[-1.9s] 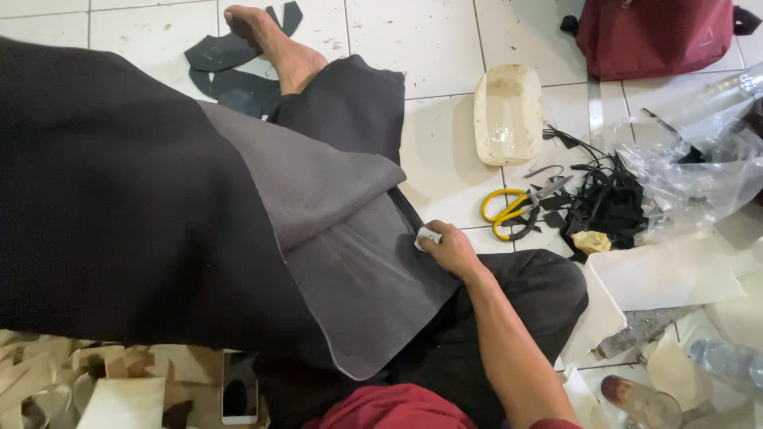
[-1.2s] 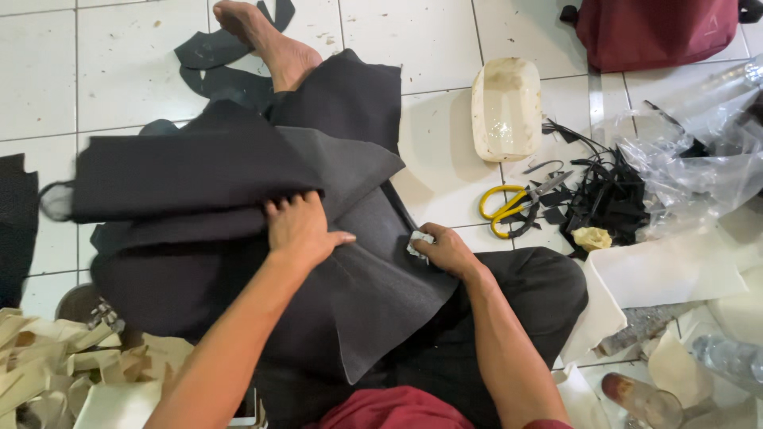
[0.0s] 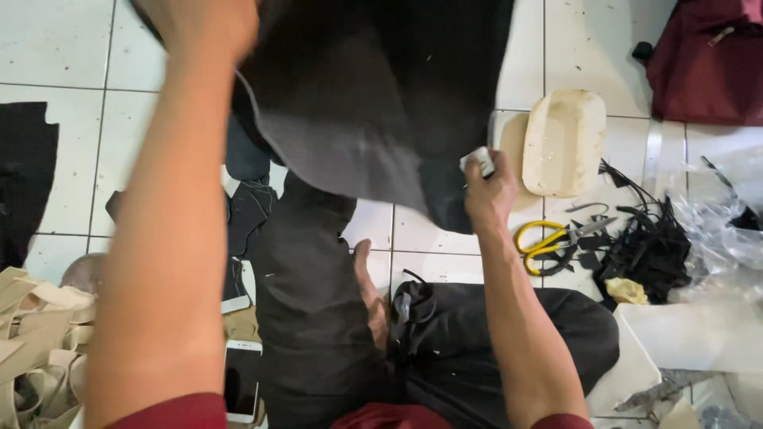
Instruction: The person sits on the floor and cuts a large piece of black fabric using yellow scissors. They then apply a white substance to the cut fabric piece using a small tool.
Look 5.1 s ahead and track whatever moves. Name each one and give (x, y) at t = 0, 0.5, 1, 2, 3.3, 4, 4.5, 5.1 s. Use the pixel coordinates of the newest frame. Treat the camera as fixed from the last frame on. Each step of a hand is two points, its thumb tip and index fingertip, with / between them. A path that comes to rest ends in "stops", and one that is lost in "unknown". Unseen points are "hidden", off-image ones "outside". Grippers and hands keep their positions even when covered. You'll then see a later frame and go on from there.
large black fabric sheet: (358, 95) (343, 89) (343, 120) (380, 95) (365, 89) (329, 98) (340, 98) (371, 90)
small white wad: (478, 162) (480, 166) (473, 207) (478, 198) (484, 202) (484, 203) (483, 200) (489, 191)
left hand: (263, 21)/outside (204, 89)/(202, 97) (232, 201)/(190, 148) (402, 11)/outside (179, 63)/(168, 38) (195, 132)/(180, 92) (380, 66)/(384, 51) (379, 39)/(364, 1)
right hand: (474, 162)/(478, 159) (470, 165)/(481, 158) (464, 207)/(472, 197) (471, 199)/(474, 192) (479, 201)/(483, 192) (480, 203)/(485, 192) (478, 199)/(482, 192) (484, 190)/(488, 181)

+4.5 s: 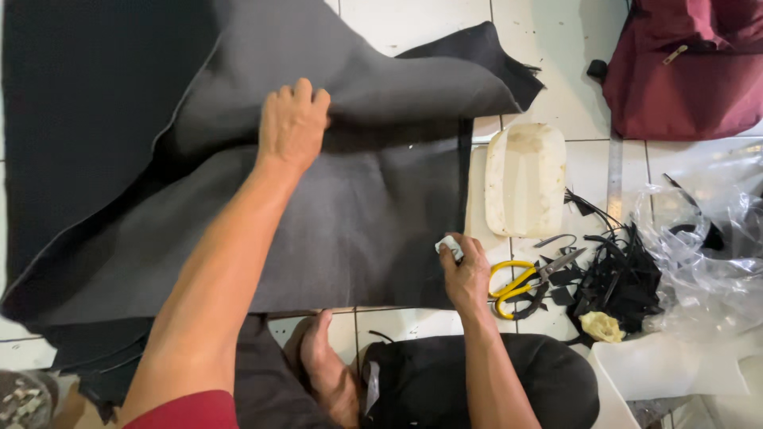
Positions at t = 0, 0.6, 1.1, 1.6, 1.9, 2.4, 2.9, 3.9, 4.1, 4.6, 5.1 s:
large black fabric sheet: (274, 155) (310, 141) (297, 141) (286, 154) (263, 168) (267, 141) (283, 153) stops
small white wad: (449, 247) (455, 238) (459, 235) (483, 246) (527, 275) (423, 286) (428, 278) (449, 269) (455, 268) (475, 269) (477, 267)
black rounded pattern piece with white edge: hidden hidden hidden hidden hidden (55, 226) (108, 184) (38, 200) (34, 262) (400, 245) (396, 234)
left hand: (317, 114)/(319, 97) (314, 81)/(290, 39) (273, 131)/(269, 93) (273, 229)/(268, 197) (85, 289)/(71, 273) (157, 215)/(161, 186) (135, 214)/(90, 204) (45, 223)/(28, 232) (4, 261)/(2, 265) (393, 263)/(392, 261) (379, 261)/(371, 242)
right hand: (444, 247)/(448, 236) (450, 238)/(453, 226) (453, 237)/(461, 223) (478, 243)/(492, 233) (520, 264)/(537, 264) (418, 285)/(435, 269) (423, 276)/(439, 263) (446, 269)/(456, 264) (455, 267)/(463, 265) (477, 266)/(467, 262) (485, 260)/(482, 261)

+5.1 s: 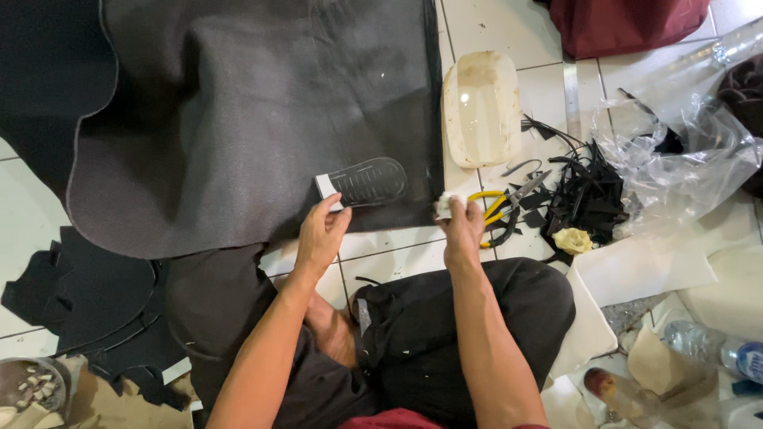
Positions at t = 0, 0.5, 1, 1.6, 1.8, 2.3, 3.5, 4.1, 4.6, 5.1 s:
large black fabric sheet: (238, 119) (238, 119) (238, 119) (238, 119) (252, 124) (278, 89) (244, 117) stops
small white wad: (447, 205) (460, 203) (460, 205) (462, 203) (462, 203) (459, 205) (462, 202) (461, 200) stops
black rounded pattern piece with white edge: (364, 184) (405, 181) (391, 197) stops
black rounded pattern piece with white edge: (94, 212) (94, 212) (94, 212) (94, 212) (94, 212) (94, 212) (10, 318) (330, 113) (384, 152) (392, 137)
left hand: (349, 210)/(341, 196) (382, 208)/(381, 200) (365, 221)/(365, 212) (145, 253)/(87, 273) (144, 224)/(147, 227) (179, 179)/(184, 164) (26, 304)/outside (366, 135)/(357, 116) (364, 156)/(339, 138) (352, 138)/(343, 138)
right hand: (452, 197)/(452, 199) (466, 198)/(465, 203) (466, 196)/(467, 200) (465, 194)/(471, 197) (469, 195)/(474, 199) (466, 200)/(472, 205) (468, 198)/(476, 198) (468, 196)/(470, 200) stops

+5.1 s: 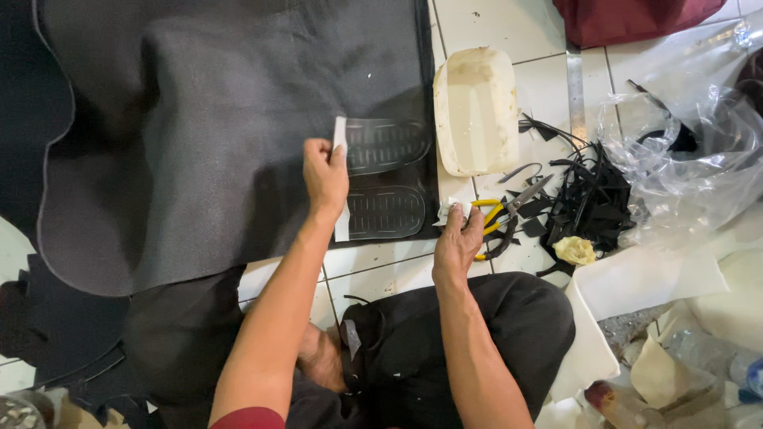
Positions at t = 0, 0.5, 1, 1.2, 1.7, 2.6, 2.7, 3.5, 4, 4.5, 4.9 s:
large black fabric sheet: (215, 131) (215, 131) (215, 131) (215, 131) (215, 131) (215, 131) (215, 131) (197, 133) stops
yellow-handled scissors: (503, 211) (503, 211) (503, 211) (503, 211) (503, 211) (490, 221) (491, 219) (494, 286) (344, 352) (347, 357) (344, 360)
small white wad: (453, 210) (454, 211) (454, 223) (439, 234) (402, 287) hidden hidden (326, 317) stops
left hand: (338, 148)/(329, 148) (339, 154)/(331, 150) (330, 184)/(310, 166) (389, 250)/(370, 212) (403, 310)/(402, 296) (351, 292)/(357, 283) (350, 291)/(351, 281) (299, 251)/(282, 250) (307, 245)/(310, 256) stops
right hand: (461, 208)/(461, 210) (460, 207)/(461, 210) (458, 216)/(476, 213) (445, 237)/(459, 229) (411, 300)/(423, 279) (493, 228)/(513, 228) (472, 226)/(506, 223) (473, 273)/(487, 277) (350, 333)/(341, 348) (364, 334)/(337, 357) (361, 335)/(332, 364)

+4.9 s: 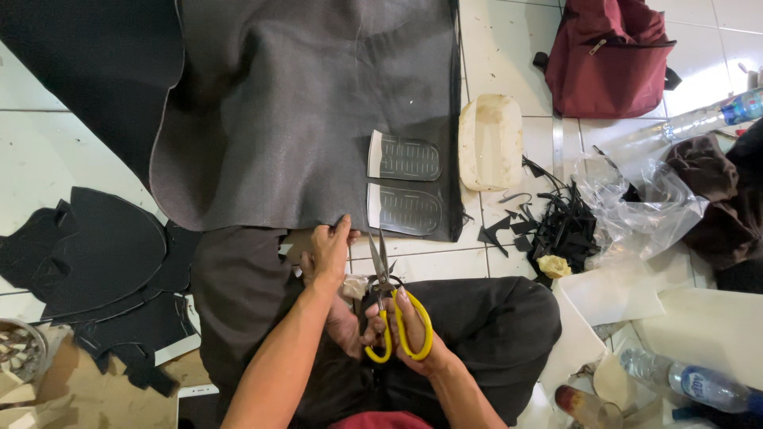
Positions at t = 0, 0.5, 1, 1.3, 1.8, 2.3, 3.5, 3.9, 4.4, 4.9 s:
yellow-handled scissors: (391, 303) (386, 296) (386, 288) (377, 267) (374, 260) (375, 255) (378, 183) (377, 161) (377, 172) (388, 134)
left hand: (346, 218)/(350, 230) (348, 217)/(349, 231) (348, 215)/(355, 237) (343, 218)/(342, 238) (348, 216)/(346, 236) (348, 220)/(348, 242) (351, 231)/(359, 245) (352, 235)/(358, 252) (344, 230)/(352, 246) (345, 242)/(348, 255)
right hand: (401, 289)/(370, 315) (393, 274)/(362, 303) (390, 268)/(360, 298) (383, 251)/(353, 278) (368, 234)/(366, 274) (362, 234)/(349, 273) (353, 163)/(340, 175) (351, 132)/(348, 150) (360, 144)/(347, 165) (376, 111)/(372, 126)

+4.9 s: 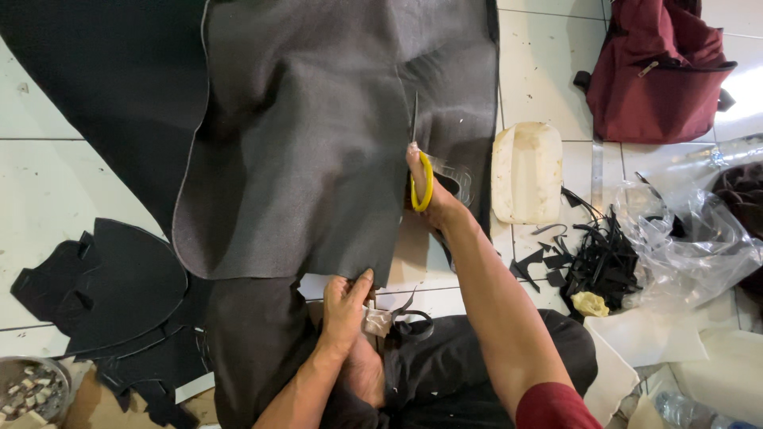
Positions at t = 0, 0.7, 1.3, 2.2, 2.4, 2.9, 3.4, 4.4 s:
large black fabric sheet: (304, 137) (306, 136) (306, 137) (306, 138) (305, 137) (304, 138) (312, 139) (319, 140)
yellow-handled scissors: (418, 163) (421, 137) (417, 138) (413, 139) (416, 123) (420, 138) (485, 263) (472, 270)
left hand: (369, 277)/(372, 291) (373, 278)/(371, 301) (368, 282)/(370, 285) (361, 286)/(356, 297) (364, 288)/(359, 304) (359, 275)/(358, 287) (396, 274)/(380, 276) (336, 256)/(317, 235)
right hand: (409, 145)/(402, 154) (417, 116)/(406, 130) (408, 115)/(409, 157) (403, 115)/(404, 157) (405, 99)/(391, 143) (414, 113)/(408, 152) (466, 272)/(485, 272) (451, 281)/(456, 274)

